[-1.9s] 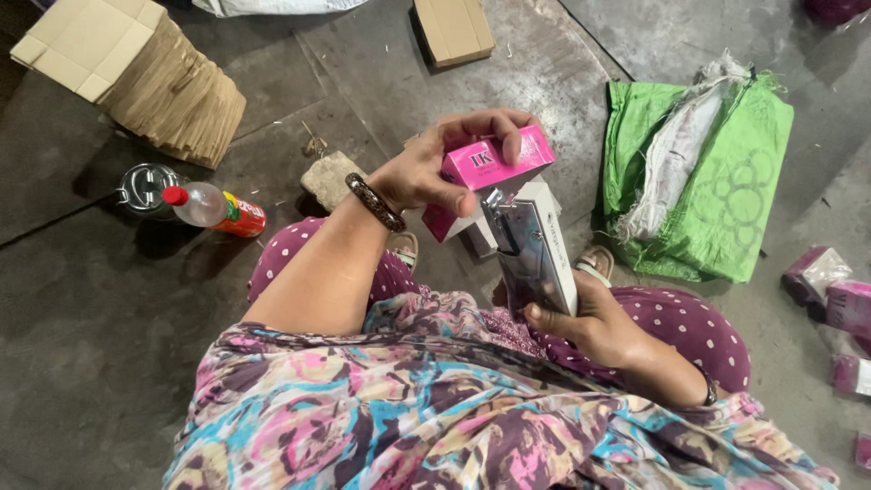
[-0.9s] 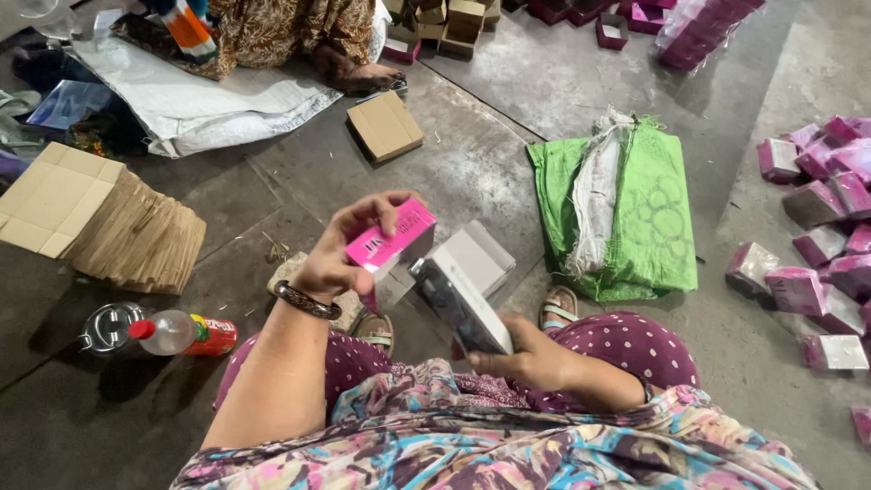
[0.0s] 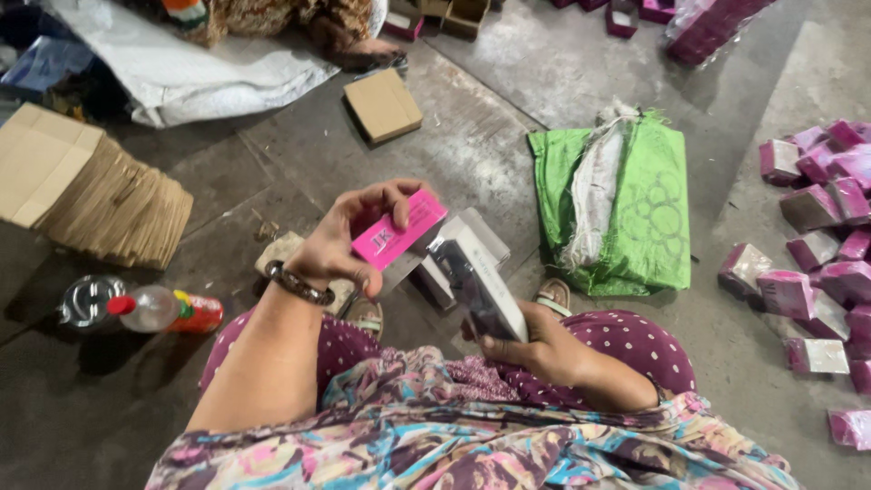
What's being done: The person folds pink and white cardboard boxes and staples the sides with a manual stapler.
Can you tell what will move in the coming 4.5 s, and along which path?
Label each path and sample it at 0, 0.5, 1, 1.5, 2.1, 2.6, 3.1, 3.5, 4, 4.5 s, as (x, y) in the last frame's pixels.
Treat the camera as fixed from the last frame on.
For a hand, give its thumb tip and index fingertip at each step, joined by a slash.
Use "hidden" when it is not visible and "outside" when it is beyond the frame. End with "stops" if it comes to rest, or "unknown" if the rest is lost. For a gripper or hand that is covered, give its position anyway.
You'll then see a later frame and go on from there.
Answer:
metal plier stapler: (479, 282) (483, 277) (477, 279) (536, 258) (596, 297) (617, 286) (564, 269) (565, 273) (556, 263) (554, 261)
pink and white cardboard box: (400, 237) (395, 240) (412, 254) (410, 211) (623, 20) hidden hidden hidden hidden hidden
pink and white cardboard box: (476, 241) (476, 241) (476, 241) (476, 241) (476, 241) (476, 241) (476, 241) (476, 241) (476, 241) (421, 185)
left hand: (369, 291)/(399, 227) (372, 295)/(399, 231) (396, 324)/(426, 235) (424, 243)/(400, 158) (596, 112)/(578, 0) (476, 229)/(466, 173) (453, 280)/(442, 243) (453, 290)/(447, 244) (451, 298)/(451, 254) (446, 270)/(446, 262)
right hand: (484, 343)/(471, 325) (489, 334)/(478, 324) (476, 333)/(475, 304) (526, 313)/(508, 300) (582, 348)/(567, 310) (596, 348)/(580, 305) (534, 318)/(528, 290) (531, 323)/(532, 287) (521, 313)/(524, 276) (519, 310)/(526, 269)

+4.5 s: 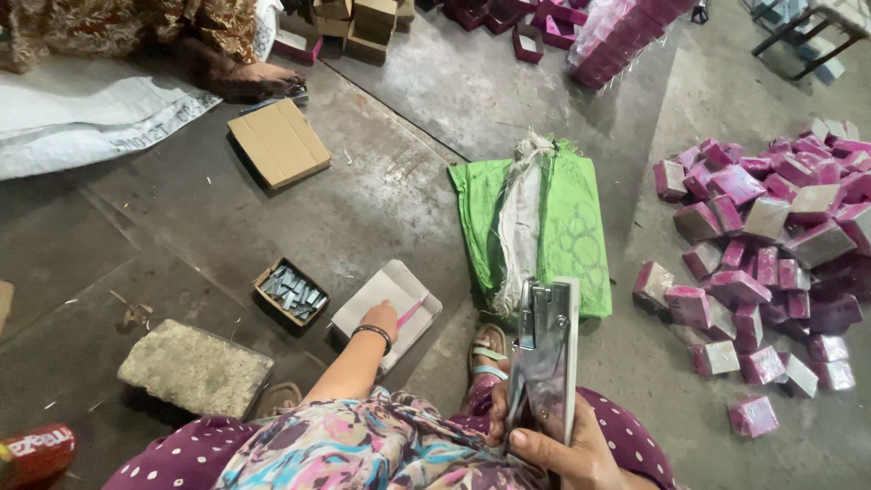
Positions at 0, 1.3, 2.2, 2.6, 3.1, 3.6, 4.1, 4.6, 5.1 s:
metal plier stapler: (546, 361) (549, 260) hidden hidden hidden hidden hidden hidden (535, 372)
pink and white cardboard box: (385, 310) (472, 341) (472, 306) (445, 295) (452, 294) (450, 296) (460, 344) (472, 403) outside
left hand: (391, 325)/(390, 315) (514, 422)/(501, 332) (448, 203)/(422, 183) (425, 187)/(422, 206) (444, 205)/(436, 211) (440, 227)/(428, 218) (436, 263)/(420, 237) (446, 348)/(430, 295) outside/(340, 464)
right hand: (518, 438)/(510, 366) (509, 325)/(490, 319) (364, 269)/(363, 262) (348, 264)/(348, 256) (337, 265)/(340, 255) (339, 269)/(346, 257) (353, 268)/(363, 256) (377, 314)/(391, 297) (513, 430)/(490, 373)

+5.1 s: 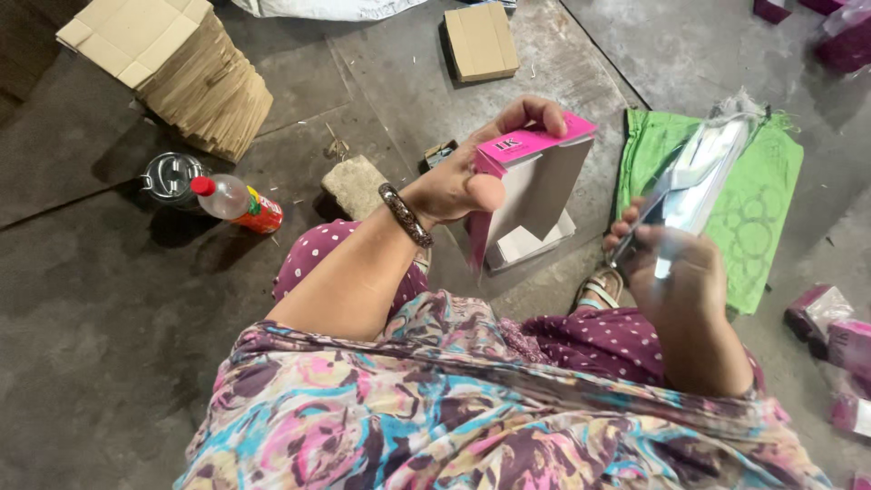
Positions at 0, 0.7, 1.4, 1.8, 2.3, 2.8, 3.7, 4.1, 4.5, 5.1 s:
metal plier stapler: (687, 191) (566, 287) (547, 289) (529, 303) (553, 258) (544, 258) (632, 189) (684, 186) (685, 162) (644, 146)
pink and white cardboard box: (528, 184) (529, 186) (523, 202) (528, 217) (499, 185) (490, 215) (509, 159) (616, 196) (592, 203) (544, 218)
left hand: (485, 204)/(555, 132) (471, 237)/(539, 177) (507, 295)/(532, 212) (504, 317)/(542, 230) (445, 258)/(497, 187) (462, 303)/(503, 216) (525, 253)/(526, 93) (587, 310)/(602, 213) (580, 244)/(582, 136) (510, 172)/(512, 204)
right hand: (649, 230)/(639, 194) (555, 348)/(543, 318) (547, 349)/(536, 321) (515, 350)/(515, 324) (545, 323)/(532, 300) (540, 310)/(532, 271) (621, 217)/(587, 207) (660, 203)/(624, 184) (598, 224)/(621, 178) (574, 241)/(590, 184)

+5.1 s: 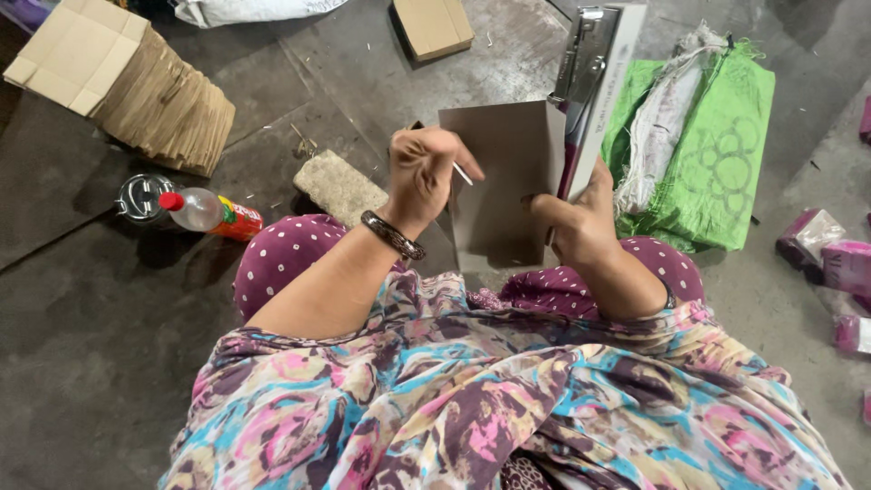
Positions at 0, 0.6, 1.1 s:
metal plier stapler: (592, 95) (659, 104) (624, 132)
pink and white cardboard box: (501, 184) (494, 200) (481, 202)
left hand: (451, 142)/(469, 174) (458, 122)/(503, 125) (455, 122)/(496, 119)
right hand: (536, 202)/(545, 142) (529, 192)/(568, 123) (524, 201)/(538, 155)

